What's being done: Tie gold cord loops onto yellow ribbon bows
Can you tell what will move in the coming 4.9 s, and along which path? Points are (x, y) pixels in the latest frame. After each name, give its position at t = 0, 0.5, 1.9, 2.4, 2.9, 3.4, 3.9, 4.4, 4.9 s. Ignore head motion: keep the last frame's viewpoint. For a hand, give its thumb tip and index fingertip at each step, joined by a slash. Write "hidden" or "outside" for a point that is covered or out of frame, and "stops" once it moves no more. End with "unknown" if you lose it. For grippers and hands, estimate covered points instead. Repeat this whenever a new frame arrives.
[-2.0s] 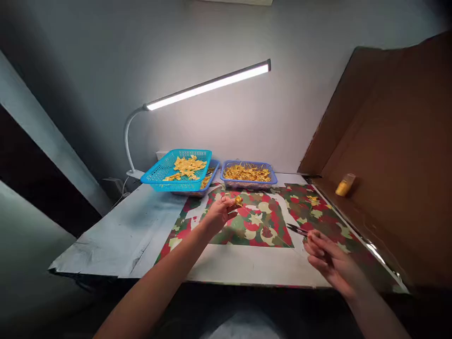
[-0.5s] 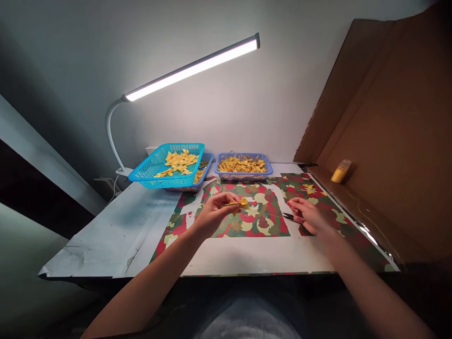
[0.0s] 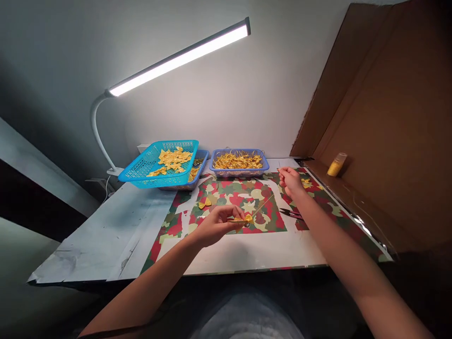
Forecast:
yellow ribbon bow with bell and gold cord: (247, 218) (252, 222) (246, 214) (246, 219) (249, 226) (250, 229) stops
left hand: (248, 223)/(239, 227) (251, 226)/(242, 231) (244, 216)/(242, 218) (246, 221)/(236, 229) (243, 232)/(239, 238) (244, 232)/(239, 240) (245, 234)/(240, 241) stops
right hand: (274, 167)/(281, 172) (255, 182)/(261, 185) (258, 221)/(258, 230) (262, 227)/(263, 238) (267, 237)/(268, 246) (266, 238)/(265, 247) (266, 238)/(265, 248) (266, 238)/(266, 249) (262, 238)/(261, 248)

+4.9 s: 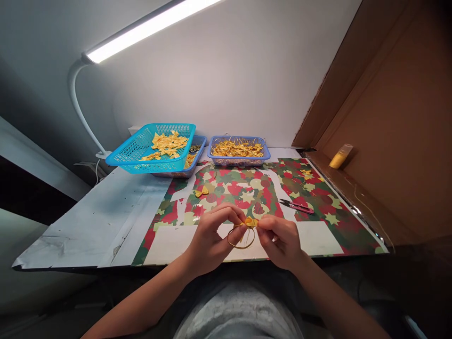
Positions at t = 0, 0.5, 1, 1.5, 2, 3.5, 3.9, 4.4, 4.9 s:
yellow ribbon bow with bell and gold cord: (250, 222) (248, 222) (246, 225) (245, 227) stops
right hand: (262, 230)/(260, 240) (255, 224)/(250, 226) (251, 225)/(249, 229) (250, 222)/(249, 226) (248, 222)/(248, 226) (264, 235)/(260, 240) (267, 234)/(262, 241) (264, 234)/(259, 242) (263, 234)/(261, 243)

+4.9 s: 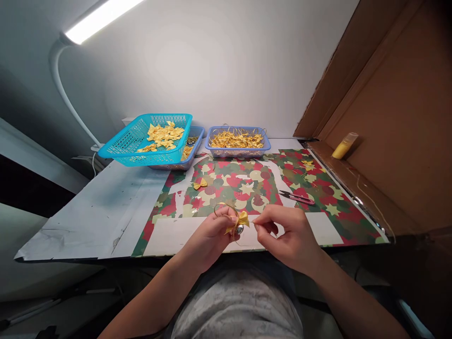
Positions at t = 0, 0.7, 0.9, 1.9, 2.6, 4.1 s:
yellow ribbon bow with bell and gold cord: (242, 220) (242, 222) (242, 223) (241, 217) (241, 215) (240, 210)
left hand: (238, 221)/(232, 223) (240, 221)/(234, 225) (240, 223)/(233, 226) (239, 216)/(232, 222) (237, 214)/(229, 222) (241, 209)/(235, 219)
right hand: (261, 226)/(259, 235) (263, 227)/(259, 234) (263, 226)/(261, 236) (255, 219)/(250, 223) (260, 215)/(255, 223) (246, 211)/(244, 215)

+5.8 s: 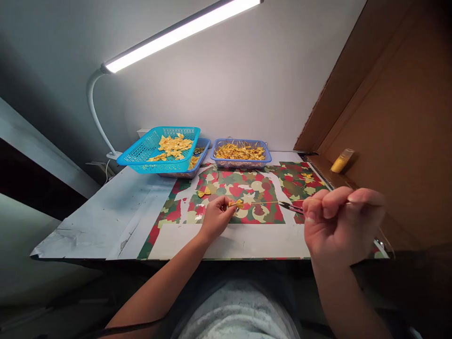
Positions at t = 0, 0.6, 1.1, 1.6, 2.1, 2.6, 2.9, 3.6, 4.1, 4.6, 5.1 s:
yellow ribbon bow with bell and gold cord: (238, 203) (237, 204) (237, 206) (239, 202) (240, 203) (245, 209) (245, 210) (245, 210) (244, 210) (245, 209) (247, 212)
left hand: (237, 206)/(230, 210) (238, 207)/(230, 212) (236, 209)/(230, 214) (241, 203)/(231, 210) (240, 205)/(238, 205) (244, 216)/(243, 213) (242, 214)/(240, 213) (241, 217)/(238, 218) (241, 216)/(238, 220) (242, 216)/(237, 222) (242, 215)/(239, 219)
right hand: (351, 198)/(346, 207) (429, 207)/(430, 213) (395, 196)/(403, 205) (291, 232)/(286, 240) (261, 228)/(258, 229) (247, 219)/(248, 226) (249, 221)/(249, 228) (247, 222)/(248, 230) (244, 222)/(246, 229) stops

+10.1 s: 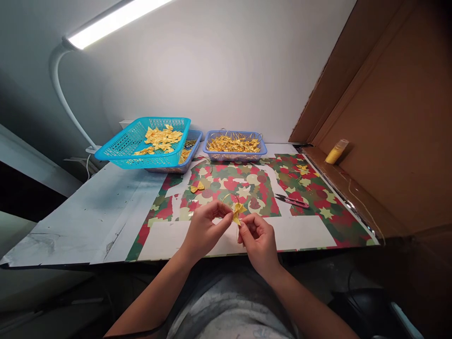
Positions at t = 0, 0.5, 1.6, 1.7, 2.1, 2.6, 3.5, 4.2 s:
yellow ribbon bow with bell and gold cord: (237, 212) (239, 213) (238, 212) (238, 212) (242, 212) (241, 211) (238, 205) (236, 203)
left hand: (233, 214)/(231, 219) (233, 214)/(232, 219) (232, 213)/(231, 220) (231, 213)/(230, 221) (236, 214)/(234, 219) (239, 212)/(235, 219) (241, 206)/(236, 209) (233, 203)/(232, 207)
right hand: (239, 222)/(240, 230) (239, 221)/(239, 228) (239, 223)/(239, 230) (238, 222)/(240, 230) (239, 219)/(240, 227) (241, 216)/(239, 221) (238, 207)/(236, 211) (242, 201)/(236, 203)

